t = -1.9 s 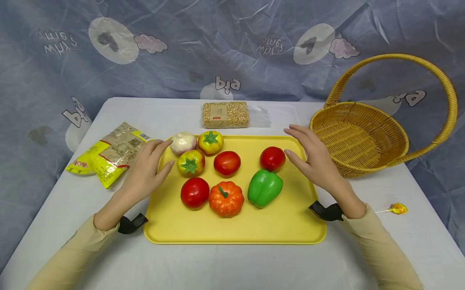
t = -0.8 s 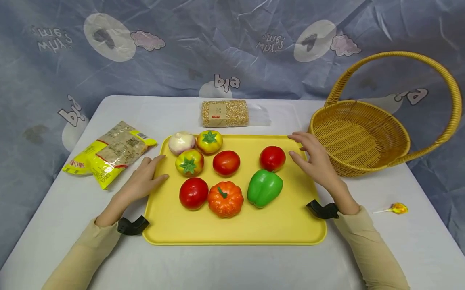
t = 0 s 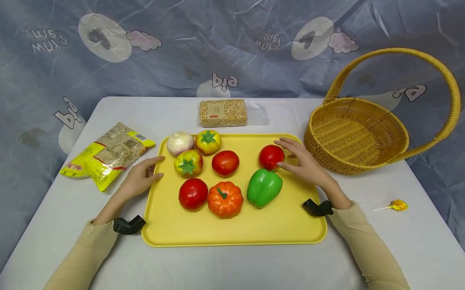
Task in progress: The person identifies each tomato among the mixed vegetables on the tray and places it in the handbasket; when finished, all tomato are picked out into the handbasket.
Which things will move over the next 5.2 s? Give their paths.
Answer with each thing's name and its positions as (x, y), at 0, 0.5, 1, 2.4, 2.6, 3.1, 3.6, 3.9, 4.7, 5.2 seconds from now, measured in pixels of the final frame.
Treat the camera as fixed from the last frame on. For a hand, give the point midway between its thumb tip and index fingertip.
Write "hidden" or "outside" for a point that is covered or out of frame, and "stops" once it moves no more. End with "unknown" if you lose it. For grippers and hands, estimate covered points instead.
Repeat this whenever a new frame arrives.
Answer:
red tomato with yellow patch: (271, 157) (270, 158) (271, 159) (329, 129) (338, 127) (344, 131) (345, 135) stops
right hand: (282, 154) (275, 159) (275, 160) (332, 130) (341, 126) (348, 128) (350, 131) (351, 129) (363, 119) (348, 115)

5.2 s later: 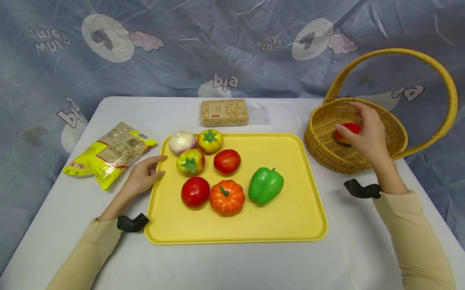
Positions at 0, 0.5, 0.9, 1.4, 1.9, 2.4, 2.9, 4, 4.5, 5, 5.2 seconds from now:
red tomato: (227, 162) (227, 162) (227, 162) (227, 162) (227, 162) (227, 162) (233, 160) (267, 146) (293, 141) (325, 138) (337, 136)
right hand: (349, 114) (313, 119) (283, 126) (254, 138) (234, 155) (230, 162) (236, 162) (272, 149) (300, 144) (333, 141) (344, 138)

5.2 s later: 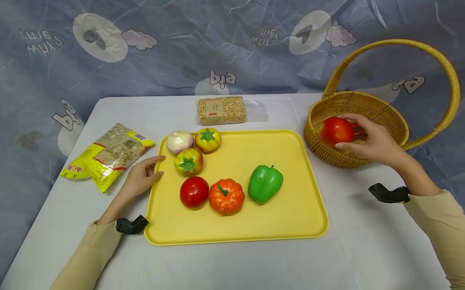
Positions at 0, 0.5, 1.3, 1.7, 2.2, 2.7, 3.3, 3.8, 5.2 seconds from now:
red tomato: (336, 132) (340, 134) (341, 127) stops
right hand: (343, 134) (347, 134) (345, 125) (350, 120) (351, 120) (353, 119) (328, 109) (289, 107) (213, 137)

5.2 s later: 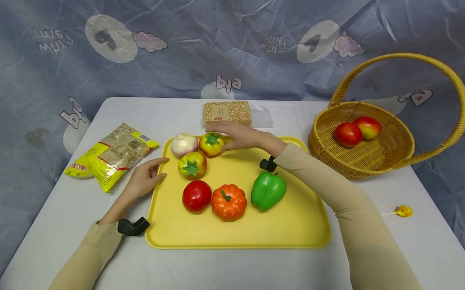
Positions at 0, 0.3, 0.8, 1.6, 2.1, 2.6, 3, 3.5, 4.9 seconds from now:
yellow tomato with green leaves: (211, 144) (211, 145) (214, 147) (232, 143) (262, 140) (294, 137) (318, 131) (336, 131) (330, 132)
right hand: (218, 141) (215, 145) (216, 150) (233, 145) (263, 143) (295, 141) (321, 133) (337, 130) (331, 130)

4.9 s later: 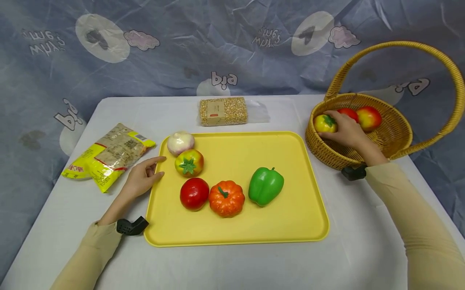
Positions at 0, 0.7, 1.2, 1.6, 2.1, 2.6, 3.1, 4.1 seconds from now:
green bell pepper: (266, 186) (266, 186) (266, 186) (266, 186) (266, 186) (266, 186) (260, 190) (258, 195)
right hand: (327, 123) (333, 121) (332, 115) (315, 113) (281, 117) (249, 123) (219, 137) (193, 164)

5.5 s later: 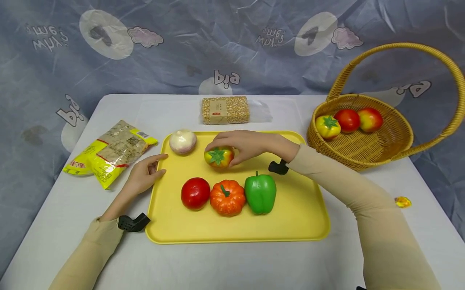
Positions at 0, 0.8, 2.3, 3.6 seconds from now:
yellow-red tomato with green leaves: (219, 155) (269, 143) (357, 132) (356, 135)
right hand: (223, 159) (273, 146) (360, 130) (364, 126)

